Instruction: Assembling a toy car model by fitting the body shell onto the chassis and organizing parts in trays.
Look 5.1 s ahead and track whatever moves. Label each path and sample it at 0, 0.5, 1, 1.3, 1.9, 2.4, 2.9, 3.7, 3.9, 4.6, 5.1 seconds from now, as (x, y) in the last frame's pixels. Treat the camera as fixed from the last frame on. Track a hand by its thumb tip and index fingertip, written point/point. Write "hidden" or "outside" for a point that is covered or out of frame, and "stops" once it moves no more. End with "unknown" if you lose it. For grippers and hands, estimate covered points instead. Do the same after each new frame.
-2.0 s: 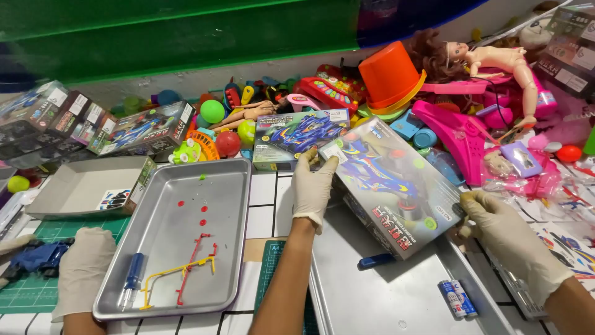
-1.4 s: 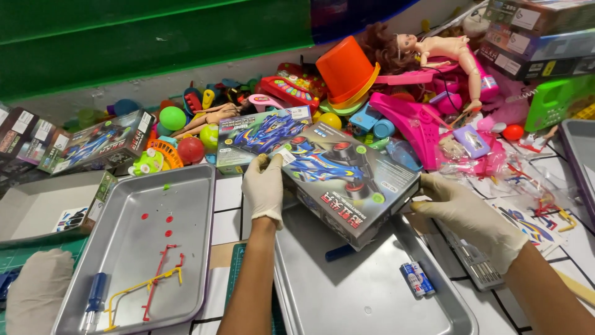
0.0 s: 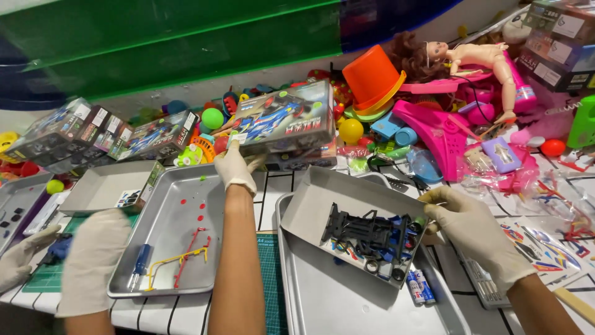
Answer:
printed car kit box lid: (282, 119) (291, 133) (319, 141) (319, 141) (319, 141) (319, 141) (319, 141) (319, 141) (315, 146) (311, 94) (361, 220)
open cardboard box base with parts: (351, 223) (353, 227) (357, 225) (343, 225) (329, 256) (339, 254) (336, 256) (336, 256) (332, 255) (326, 257) (312, 259)
black toy car chassis: (365, 233) (368, 239) (364, 235) (345, 239) (319, 270) (329, 270) (326, 276) (322, 275) (319, 274) (313, 278) (293, 281)
blue car body shell: (395, 234) (400, 243) (396, 243) (373, 250) (335, 299) (347, 295) (346, 306) (344, 305) (340, 305) (332, 312) (306, 323)
blue-handled screwdriver: hidden hidden hidden hidden hidden (420, 126) (343, 138) hidden hidden (360, 105) (396, 203)
left hand: (235, 140)/(231, 147) (250, 143)/(247, 152) (282, 180)/(279, 180) (275, 196)/(285, 184) (272, 197)/(281, 188) (273, 191)/(280, 183) (275, 192)/(286, 186) (274, 197)/(287, 191) (273, 198)/(285, 192) (264, 193)/(276, 193) (250, 189)/(259, 182)
right hand: (430, 212)/(419, 206) (420, 213)/(412, 202) (429, 206)/(417, 202) (410, 218)/(400, 214) (366, 237)/(366, 234) (422, 131)/(417, 124) (344, 139)/(343, 133) (347, 166)/(341, 132) (358, 170)/(336, 143) (346, 115)/(343, 99) (375, 210)/(376, 207)

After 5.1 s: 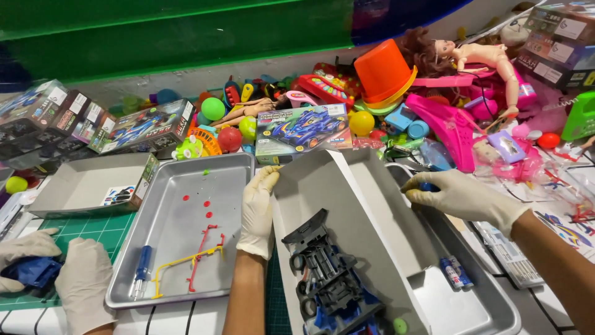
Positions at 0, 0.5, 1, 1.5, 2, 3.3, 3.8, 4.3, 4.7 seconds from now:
printed car kit box lid: (390, 205) (371, 169) (345, 158) (349, 158) (349, 162) hidden hidden hidden hidden
open cardboard box base with parts: (342, 247) (369, 248) (388, 237) (386, 226) (384, 236) (392, 246) stops
black toy car chassis: (325, 270) (356, 269) (382, 256) (375, 246) (377, 248) (382, 249) (373, 223) (367, 222) (377, 216)
blue car body shell: (346, 312) (388, 294) (418, 279) (402, 269) (402, 272) (402, 228) stops
blue-handled screwdriver: (426, 187) (413, 206) (427, 189) (423, 178) (414, 188) hidden (424, 258) (410, 238) (434, 221)
left hand: (275, 175)/(283, 168) (300, 180)/(303, 176) (305, 176)/(306, 166) (315, 183)/(315, 170) (319, 189)/(306, 156) (370, 232)/(363, 216) (351, 212)/(350, 195) (339, 220)/(351, 194) (364, 226)/(366, 202)
right hand: (407, 194)/(402, 192) (387, 221)/(382, 188) (419, 195)/(400, 168) (424, 191)/(395, 162) (407, 193)/(390, 173) (412, 286)/(396, 243) (413, 270)/(412, 260) (420, 238)/(388, 226) (408, 210)/(400, 202)

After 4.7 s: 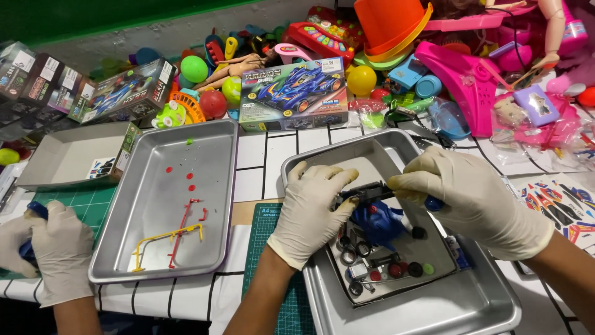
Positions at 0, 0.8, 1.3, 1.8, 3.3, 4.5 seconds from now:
black toy car chassis: (367, 194) (345, 189) (342, 181) (365, 203) (365, 203) (344, 211)
blue-handled screwdriver: (431, 203) (413, 222) (404, 231) (420, 195) (407, 194) (399, 202)
left hand: (354, 203)/(356, 176) (315, 184)/(303, 124) (317, 168)/(313, 142) (348, 181)/(343, 164) (342, 177)/(337, 159) (340, 186)/(333, 159)
right hand: (402, 189)/(392, 180) (397, 233)/(382, 221) (394, 244)/(369, 212) (398, 211)/(391, 186) (389, 201)/(383, 179) (379, 199)/(375, 181)

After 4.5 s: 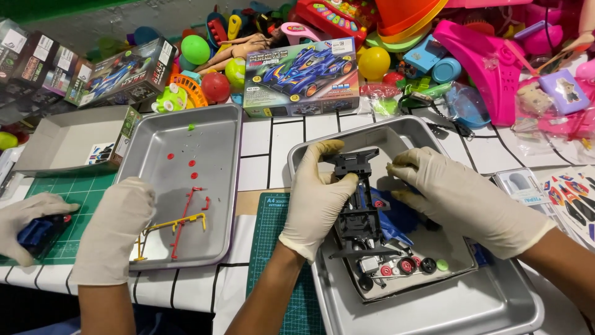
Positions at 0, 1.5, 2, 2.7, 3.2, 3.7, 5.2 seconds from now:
black toy car chassis: (357, 205) (330, 179) (327, 176) (313, 165) (334, 179) (340, 187) (345, 181)
blue car body shell: (393, 219) (381, 217) (392, 229) (396, 181) (406, 174) (395, 180) (405, 137)
blue-handled screwdriver: (414, 195) (420, 209) stops
left hand: (353, 178)/(346, 149) (306, 163)/(305, 139) (304, 162)/(300, 135) (292, 150)/(272, 122) (320, 162)/(314, 125) (327, 164)/(331, 133) (331, 160)/(313, 124)
right hand: (392, 192)/(388, 173) (391, 215)/(380, 209) (406, 222)/(389, 190) (417, 175)/(406, 143) (421, 164)/(407, 139) (405, 176)/(388, 159) (404, 142)/(406, 131)

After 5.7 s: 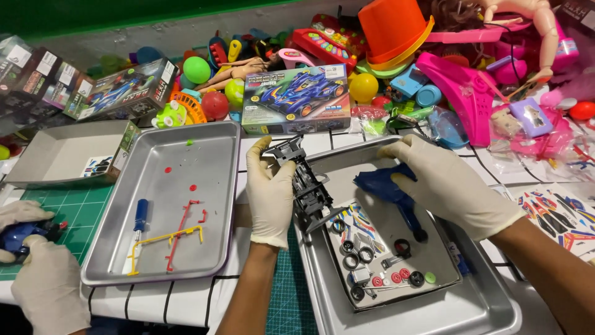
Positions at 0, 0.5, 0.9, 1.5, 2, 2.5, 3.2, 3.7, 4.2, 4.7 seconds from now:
black toy car chassis: (305, 186) (317, 195) (316, 192) (319, 192) (319, 191) (343, 199) (353, 193) (348, 188) stops
blue car body shell: (386, 184) (381, 185) (381, 185) (381, 185) (378, 194) (395, 154) (374, 173) (359, 175) (355, 177) (347, 175)
bunch of small black and red wheels: (390, 278) (390, 278) (357, 255) (368, 240) (402, 234) stops
left hand: (290, 164)/(273, 139) (303, 172)/(294, 144) (300, 171)/(291, 144) (303, 169)/(291, 143) (306, 169)/(280, 124) (327, 176)/(318, 148) (336, 180)/(324, 159) (338, 177)/(326, 157) (341, 176)/(327, 157) (326, 171)/(313, 158)
right hand: (390, 178)/(377, 159) (376, 280)/(379, 245) (360, 276)/(364, 249) (381, 251)/(389, 238) (391, 192)/(393, 180) (405, 168)/(412, 149) (378, 190)/(376, 150) (359, 212)/(361, 157) (354, 216)/(357, 160) (358, 226)/(360, 153)

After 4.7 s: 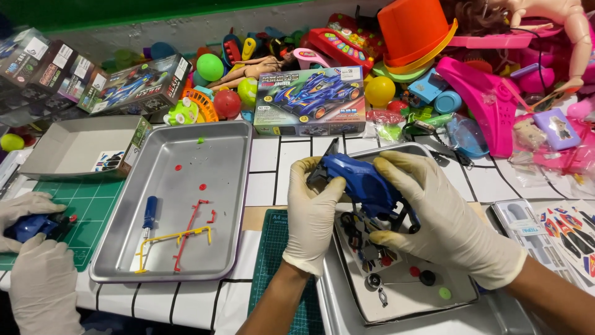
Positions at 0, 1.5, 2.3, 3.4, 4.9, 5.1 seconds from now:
black toy car chassis: (364, 195) (354, 194) (353, 187) (356, 185) (355, 196) (355, 196)
blue car body shell: (363, 183) (348, 180) (349, 176) (353, 174) (354, 187) (354, 188)
left hand: (341, 178)/(328, 164) (329, 175)/(319, 155) (330, 172)/(331, 165) (340, 175)/(342, 156) (346, 173)/(352, 155) (352, 176)/(353, 157)
right hand: (372, 236)/(379, 162) (372, 237)/(375, 175) (371, 235)/(376, 172) (384, 204)/(380, 169) (377, 223)/(376, 178) (377, 223)/(377, 180)

